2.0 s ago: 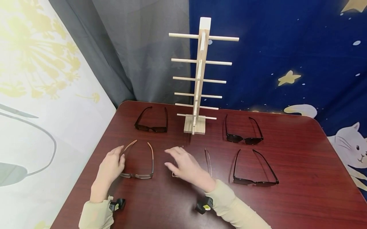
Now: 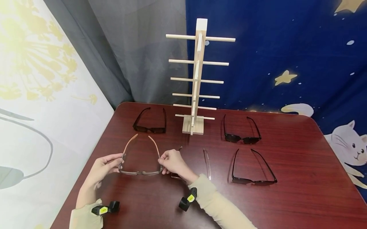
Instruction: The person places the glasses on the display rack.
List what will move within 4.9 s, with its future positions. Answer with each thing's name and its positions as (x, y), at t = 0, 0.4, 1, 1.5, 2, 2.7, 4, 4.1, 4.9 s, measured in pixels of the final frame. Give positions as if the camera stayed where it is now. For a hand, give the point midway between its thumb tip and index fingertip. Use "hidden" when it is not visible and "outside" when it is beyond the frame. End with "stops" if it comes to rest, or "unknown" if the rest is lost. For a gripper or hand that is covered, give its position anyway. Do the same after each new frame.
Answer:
gray eyeglasses with orange temples: (140, 172) (150, 167) (169, 161) (180, 155) (188, 146) (191, 132) stops
left hand: (120, 158) (129, 154) (149, 145) (160, 139) (166, 132) (169, 120) (172, 121) (171, 121) (157, 123)
right hand: (156, 163) (165, 157) (184, 151) (196, 148) (203, 138) (204, 125) (205, 125) (206, 125) (203, 128)

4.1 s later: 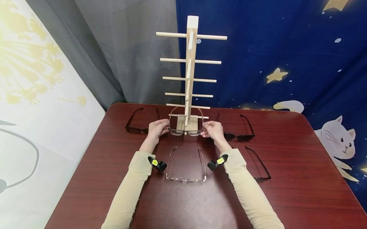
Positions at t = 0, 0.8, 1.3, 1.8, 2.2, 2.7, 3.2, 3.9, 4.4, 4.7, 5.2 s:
brown sunglasses: (142, 130) (142, 130) (142, 130) (142, 130) (142, 130) (142, 130) (141, 130) (134, 132) (129, 133) (129, 134) (131, 135)
left hand: (165, 121) (150, 124) (130, 128) (118, 129) (116, 127) (120, 123) (123, 124) (114, 126) (107, 127) stops
right hand: (200, 124) (197, 127) (179, 134) (160, 138) (150, 134) (151, 125) (155, 124) (150, 126) (146, 125) (147, 125) (151, 124)

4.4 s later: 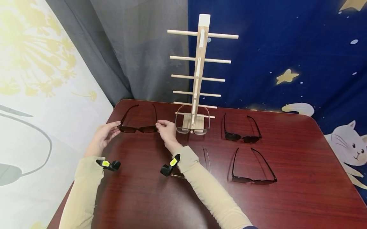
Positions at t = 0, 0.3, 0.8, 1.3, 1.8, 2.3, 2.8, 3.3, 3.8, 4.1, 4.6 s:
brown sunglasses: (138, 129) (137, 130) (140, 132) (153, 136) (169, 135) (183, 134) (190, 128) (193, 121) stops
left hand: (115, 123) (114, 124) (115, 125) (127, 126) (146, 125) (158, 122) (167, 117) (170, 112) (170, 111) (170, 111) (166, 120)
right hand: (153, 122) (153, 122) (158, 122) (173, 127) (191, 128) (204, 128) (211, 122) (213, 116) (211, 116) (211, 116) (215, 121)

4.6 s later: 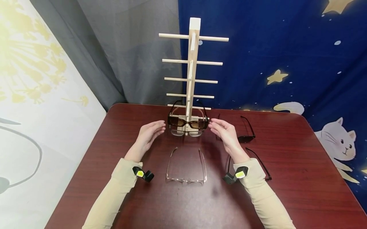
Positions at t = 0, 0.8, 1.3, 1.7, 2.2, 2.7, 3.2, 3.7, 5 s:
thin metal-frame eyeglasses: (186, 181) (186, 181) (186, 181) (186, 181) (187, 181) (187, 181) (188, 176) (190, 163) (187, 115)
left hand: (160, 122) (159, 144) (163, 157) (165, 163) (166, 167) (166, 166) (166, 161) (165, 147) (162, 100)
right hand: (209, 122) (204, 147) (201, 156) (201, 160) (201, 163) (203, 162) (206, 155) (208, 141) (206, 99)

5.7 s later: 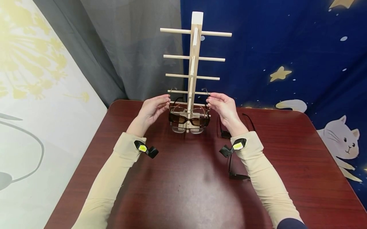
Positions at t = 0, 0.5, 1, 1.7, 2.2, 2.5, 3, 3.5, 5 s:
left hand: (165, 97) (166, 98) (160, 104) (168, 125) (185, 136) (195, 142) (213, 153) (224, 162) (226, 164)
right hand: (206, 97) (206, 98) (211, 105) (220, 126) (235, 138) (243, 145) (260, 155) (267, 159) (264, 165)

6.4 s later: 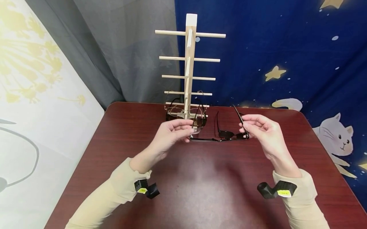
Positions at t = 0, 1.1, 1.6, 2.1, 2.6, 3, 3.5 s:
black sunglasses: (220, 139) (187, 101) (186, 94) stops
left hand: (190, 127) (157, 86) (157, 79) (158, 79) (158, 81) (156, 89) (157, 102)
right hand: (240, 122) (208, 84) (206, 78) (205, 79) (206, 80) (210, 85) (215, 98)

